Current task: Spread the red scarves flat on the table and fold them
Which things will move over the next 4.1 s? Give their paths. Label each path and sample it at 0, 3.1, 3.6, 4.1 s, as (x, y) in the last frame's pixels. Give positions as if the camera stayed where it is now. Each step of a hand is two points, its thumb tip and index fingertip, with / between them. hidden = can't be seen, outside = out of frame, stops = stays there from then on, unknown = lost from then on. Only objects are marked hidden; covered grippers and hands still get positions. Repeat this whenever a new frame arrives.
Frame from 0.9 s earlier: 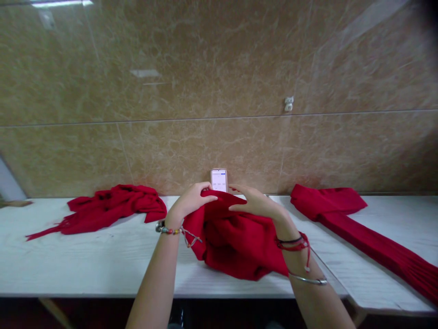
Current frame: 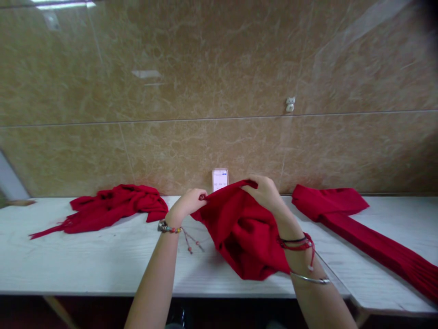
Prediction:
red fringed scarf: (241, 230) (165, 231) (177, 222) (176, 221)
left hand: (209, 201)/(211, 204) (175, 224)/(184, 214) unknown
right hand: (238, 188)/(234, 188) (207, 233)/(203, 234) (261, 199)/(257, 201) (241, 208)/(243, 199)

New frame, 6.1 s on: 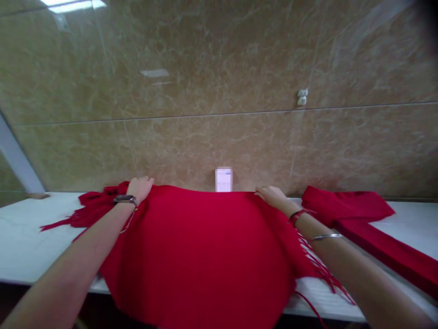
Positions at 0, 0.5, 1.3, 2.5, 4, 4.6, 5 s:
red fringed scarf: (198, 251) (201, 256) (192, 249) (196, 242) (202, 249) (201, 252) (208, 256)
right hand: (257, 193)/(257, 195) (244, 225)/(243, 215) (286, 225)/(279, 221) (324, 262)/(313, 266) (318, 243)/(311, 244) (301, 226)/(296, 227) (267, 210)/(265, 212)

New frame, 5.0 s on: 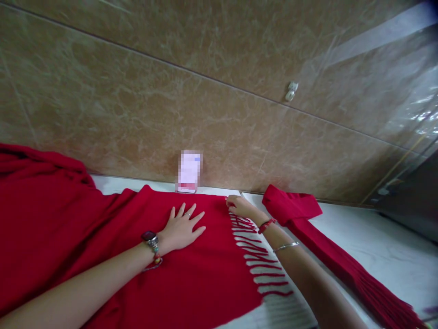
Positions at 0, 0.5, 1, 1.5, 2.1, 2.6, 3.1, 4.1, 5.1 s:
red fringed scarf: (151, 270) (150, 269) (148, 271) (149, 272) (145, 268) (140, 263) (141, 263) (144, 270) (141, 269)
left hand: (206, 228)/(205, 212) (195, 212)/(192, 201) (194, 218)/(189, 203) unknown
right hand: (232, 207)/(229, 209) (230, 201)/(226, 200) (227, 196)/(222, 195) (229, 196)/(224, 194) (220, 208)/(218, 197) (246, 214)/(239, 208) (250, 213)/(244, 213) (247, 212)/(243, 211) (227, 230)/(222, 212)

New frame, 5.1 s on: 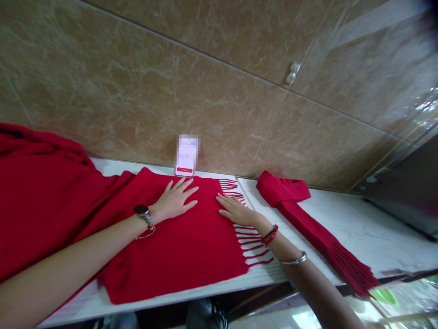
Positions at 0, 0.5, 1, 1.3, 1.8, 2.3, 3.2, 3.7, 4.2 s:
red fringed scarf: (144, 239) (144, 237) (142, 237) (144, 238) (151, 232) (142, 232) (147, 240) (142, 236) (139, 240)
right hand: (222, 209)/(217, 194) (233, 200)/(233, 186) (235, 210)/(232, 199) (237, 214)/(235, 200) (257, 228)/(252, 213) (245, 235)/(238, 220) (235, 188)/(233, 182) (209, 180)/(205, 176) (224, 180)/(221, 178)

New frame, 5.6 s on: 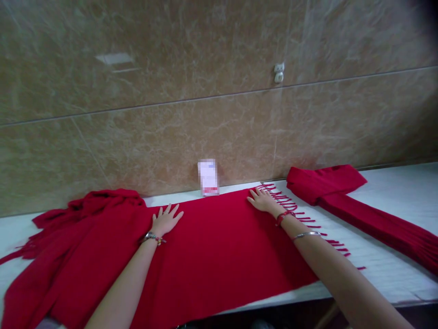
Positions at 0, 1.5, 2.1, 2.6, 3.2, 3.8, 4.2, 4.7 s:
right hand: (249, 199)/(250, 194) (231, 207)/(230, 198) (231, 206)/(230, 198) (254, 206)/(251, 199) (247, 203)/(246, 194) (264, 220)/(260, 210) (224, 206)/(226, 197) (257, 196)/(257, 192)

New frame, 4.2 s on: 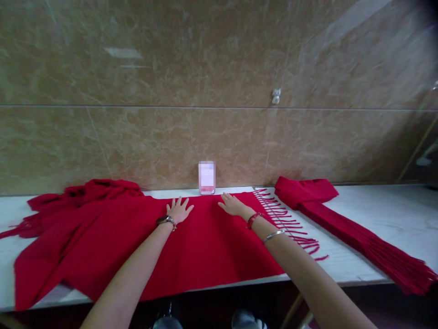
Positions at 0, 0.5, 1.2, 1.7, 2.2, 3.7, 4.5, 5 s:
red fringed scarf: (178, 245) (185, 249) (183, 253) (184, 244) (178, 253) (178, 226) stops
left hand: (193, 205)/(188, 199) (193, 207)/(190, 201) (170, 202)/(173, 199) (157, 202)/(157, 201) (132, 257)/(139, 260) (193, 215)/(193, 206) (182, 235)/(201, 223) (188, 228)/(194, 226)
right hand: (219, 205)/(221, 197) (249, 198)/(249, 195) (245, 196)/(240, 193) (261, 195)/(258, 196) (306, 248)/(302, 252) (243, 213)/(238, 205) (261, 232)/(251, 224) (267, 227)/(258, 226)

